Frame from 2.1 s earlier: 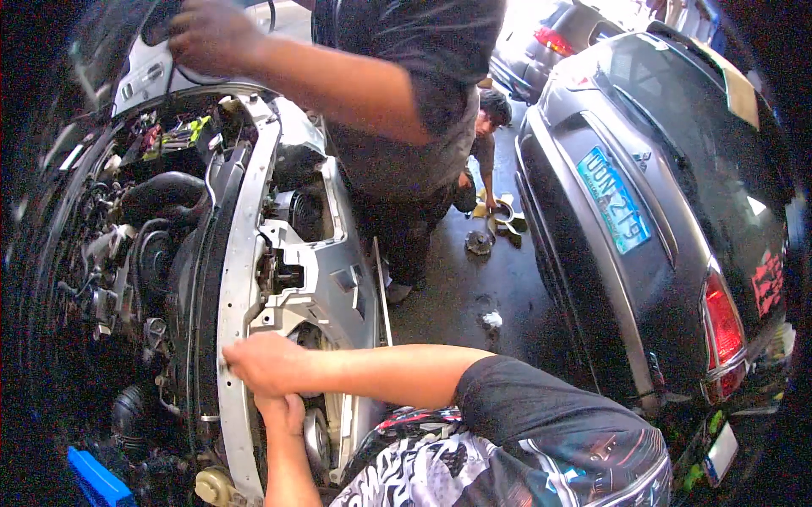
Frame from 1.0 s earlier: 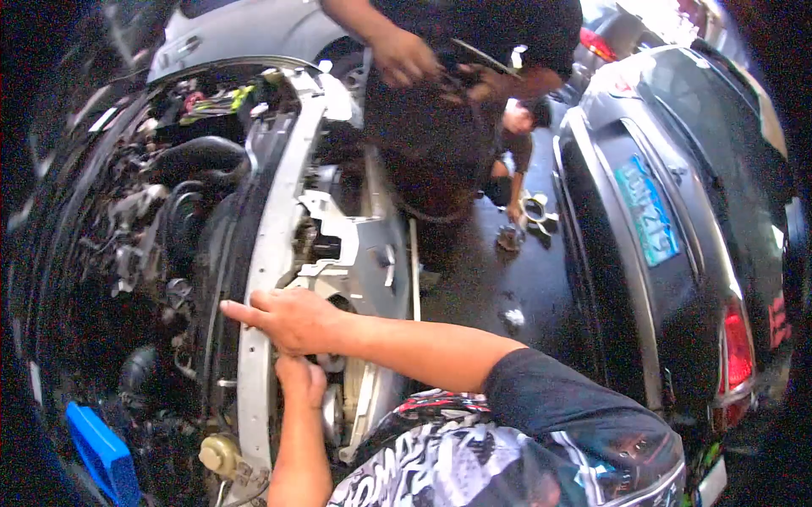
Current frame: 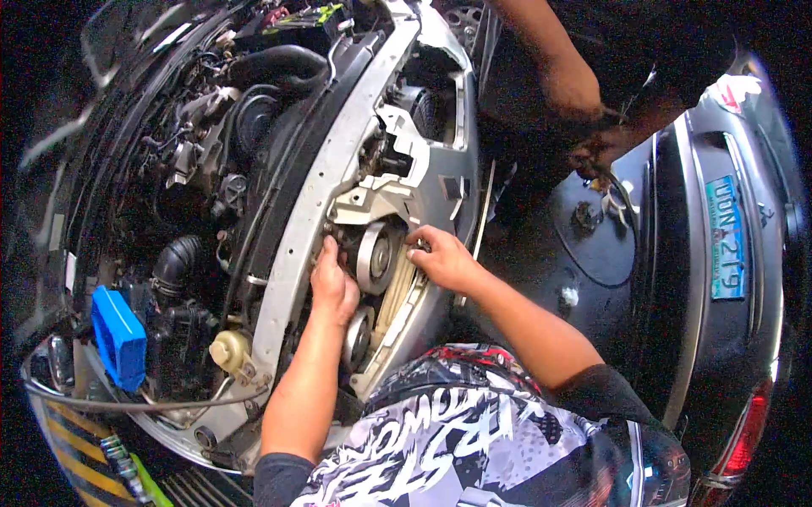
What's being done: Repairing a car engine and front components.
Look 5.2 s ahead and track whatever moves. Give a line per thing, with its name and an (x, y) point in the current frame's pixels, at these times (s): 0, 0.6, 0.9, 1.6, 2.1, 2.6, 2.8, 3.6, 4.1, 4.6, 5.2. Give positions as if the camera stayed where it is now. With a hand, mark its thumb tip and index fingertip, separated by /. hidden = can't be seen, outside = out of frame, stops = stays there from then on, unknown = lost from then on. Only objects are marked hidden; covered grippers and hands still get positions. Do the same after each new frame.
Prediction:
small metal wrench: (420, 246) (424, 285) (458, 303) (464, 301) (435, 288) (422, 286) (425, 284) (433, 279) (433, 273) (435, 271) (445, 296)
left hand: (329, 235)/(345, 225) (324, 279)/(324, 258) (362, 325)/(351, 305) (361, 311)/(355, 297) (399, 336)/(374, 306) (387, 321)/(357, 301) (387, 313)/(354, 300) (375, 303)/(356, 301) (382, 303)/(355, 307) (379, 310)/(353, 303) (111, 468)/(137, 467)
right hand: (413, 254)/(413, 242) (421, 296)/(420, 278) (452, 311)/(451, 295) (458, 309)/(459, 294) (428, 295)/(430, 285) (417, 293)/(416, 283) (421, 292)/(416, 282) (432, 287)/(421, 281) (432, 284)/(420, 276) (433, 281)/(427, 275) (442, 290)/(442, 284)

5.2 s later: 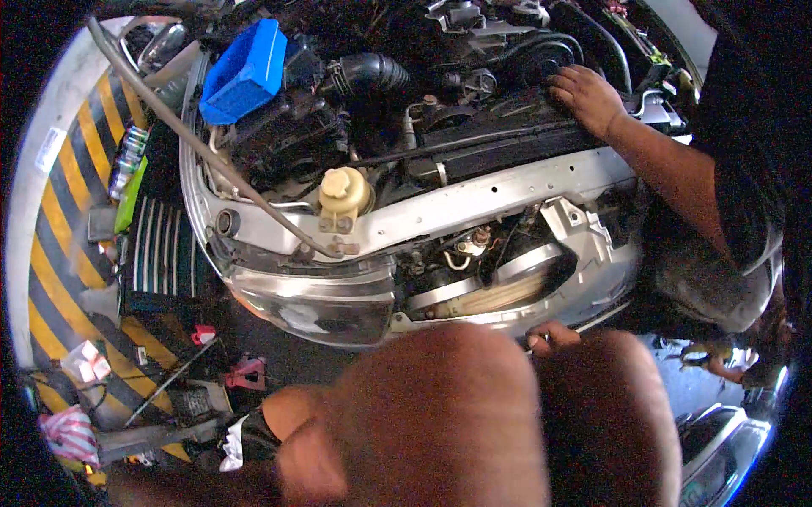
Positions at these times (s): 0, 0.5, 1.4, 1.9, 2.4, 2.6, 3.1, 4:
small metal wrench: (529, 343) (516, 363) hidden hidden hidden hidden hidden hidden
left hand: (75, 341)/(234, 485) (220, 331)/(284, 349) (505, 296)/(489, 255) (520, 284)/(499, 266) (506, 306)/(490, 262) (514, 293)/(490, 244) (506, 281)/(491, 239) (490, 244)/(482, 241)
right hand: (532, 338)/(535, 332) (509, 365)/(515, 357) (522, 284)/(512, 245) (528, 280)/(509, 236) (524, 267)/(511, 248) (528, 273)/(514, 243) (529, 285)/(523, 253) (525, 278)/(524, 249)

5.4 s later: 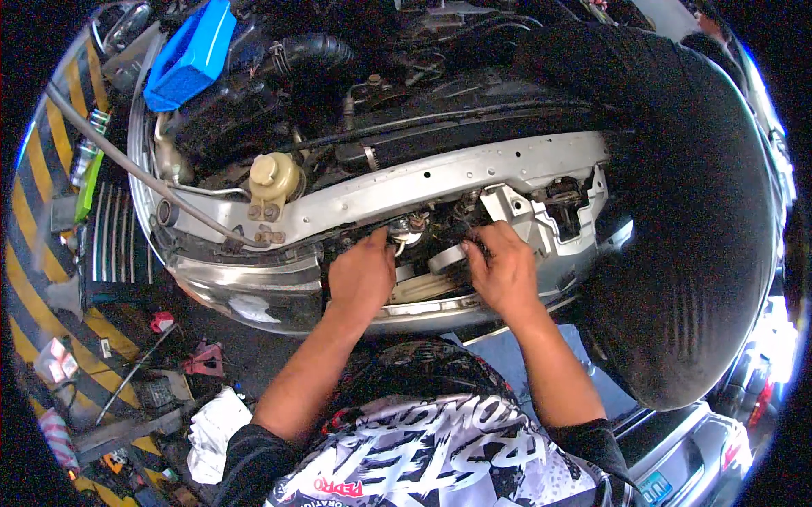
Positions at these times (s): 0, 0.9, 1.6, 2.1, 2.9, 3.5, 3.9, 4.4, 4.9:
thin black horn wire: hidden hidden hidden hidden (455, 237) (455, 237) (458, 251) (456, 245) (472, 222)
left hand: (387, 255)/(380, 237) (417, 294)/(407, 260) (422, 290)/(419, 265) (432, 280)/(431, 244) (426, 288)/(426, 263) (414, 316)/(422, 289) (430, 305)/(428, 272) (437, 277)/(429, 250) (434, 262)/(436, 239)
right hand: (473, 245)/(478, 236) (457, 247)/(468, 242) (447, 250)/(463, 249) (445, 252)/(463, 257) (441, 270)/(457, 262) (454, 277)/(466, 265) (469, 250)/(478, 251) (481, 250)/(488, 257) (489, 239)/(498, 233)

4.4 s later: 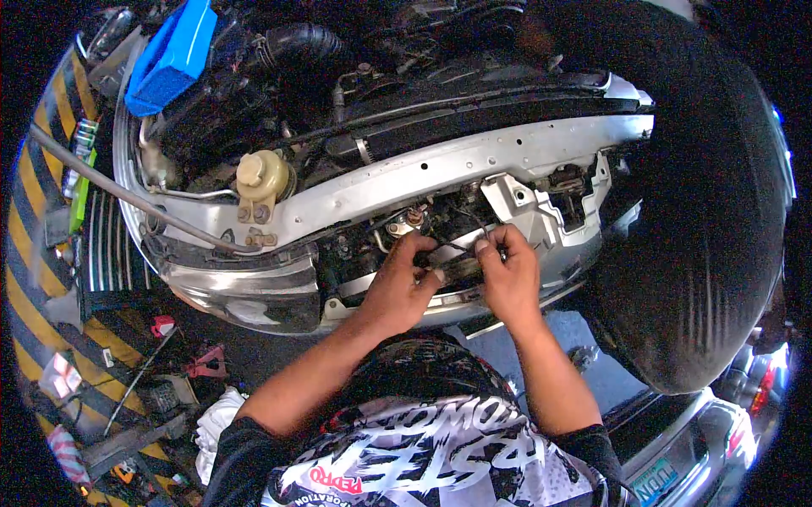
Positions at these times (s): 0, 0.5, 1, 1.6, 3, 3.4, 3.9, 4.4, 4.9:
small metal wrench: hidden hidden hidden hidden hidden hidden hidden (493, 373) (480, 384)
thin black horn wire: (457, 238) (473, 214) (473, 214) (477, 211) (474, 203) (458, 207) (458, 207) hidden hidden
left hand: (437, 272)/(429, 244) (434, 256)/(435, 232) (446, 268)/(453, 229) (461, 264)/(465, 215) outside outside (442, 501)/(482, 487) (455, 272)/(459, 230) (453, 263)/(464, 222)
right hand: (482, 243)/(491, 249) (491, 231)/(500, 224) (499, 238)/(496, 216) (489, 260)/(492, 221) (488, 260)/(486, 218) (487, 249)/(483, 211) (489, 259)/(489, 214) (518, 343)/(505, 338) (493, 364)/(486, 364)

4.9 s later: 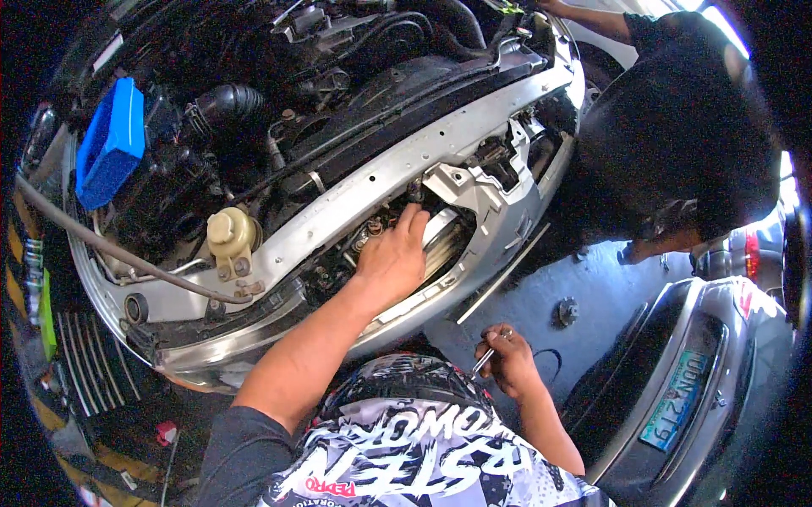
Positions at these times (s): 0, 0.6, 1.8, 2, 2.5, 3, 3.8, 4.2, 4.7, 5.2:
small metal wrench: (488, 355) (480, 222) (402, 197) (409, 188) (428, 166) (431, 164) (521, 297) (513, 316) (521, 268) (435, 181)
left hand: (420, 258)/(417, 220) (426, 212)/(405, 200) (429, 214)/(436, 208) (429, 214)/(431, 209) (408, 198)/(411, 196) (404, 205)/(407, 205) (377, 243)/(384, 243) (387, 238)/(391, 239) (398, 234)/(391, 214) (409, 185)/(422, 193)
right hand: (491, 332)/(486, 336) (479, 218)/(492, 206) (406, 206)/(408, 187) (407, 206)/(394, 179) (432, 162)/(428, 152) (436, 146)/(435, 143) (522, 289)/(520, 269) (523, 296)/(518, 277) (528, 263)/(523, 239) (454, 176)/(449, 165)

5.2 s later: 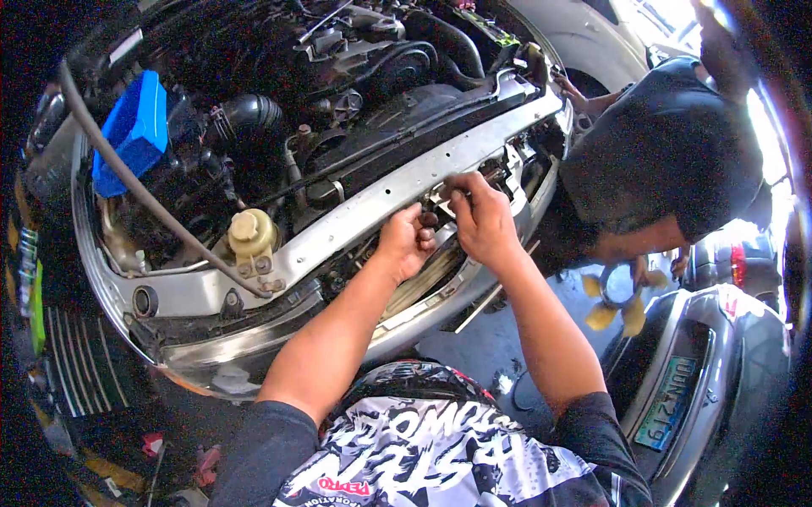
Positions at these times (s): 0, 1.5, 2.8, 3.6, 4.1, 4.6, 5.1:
left hand: (414, 202)/(426, 209) (451, 211)/(464, 207) (435, 209)/(441, 212) (424, 231)/(427, 223) (373, 343)/(354, 321) (359, 314)/(352, 301) (348, 311)/(340, 289)
right hand: (460, 192)/(456, 182) (422, 201)/(430, 187) (433, 194)/(425, 184) (439, 181)/(425, 158) (494, 298)/(495, 296) (493, 326)/(494, 325) (500, 342)/(500, 341)

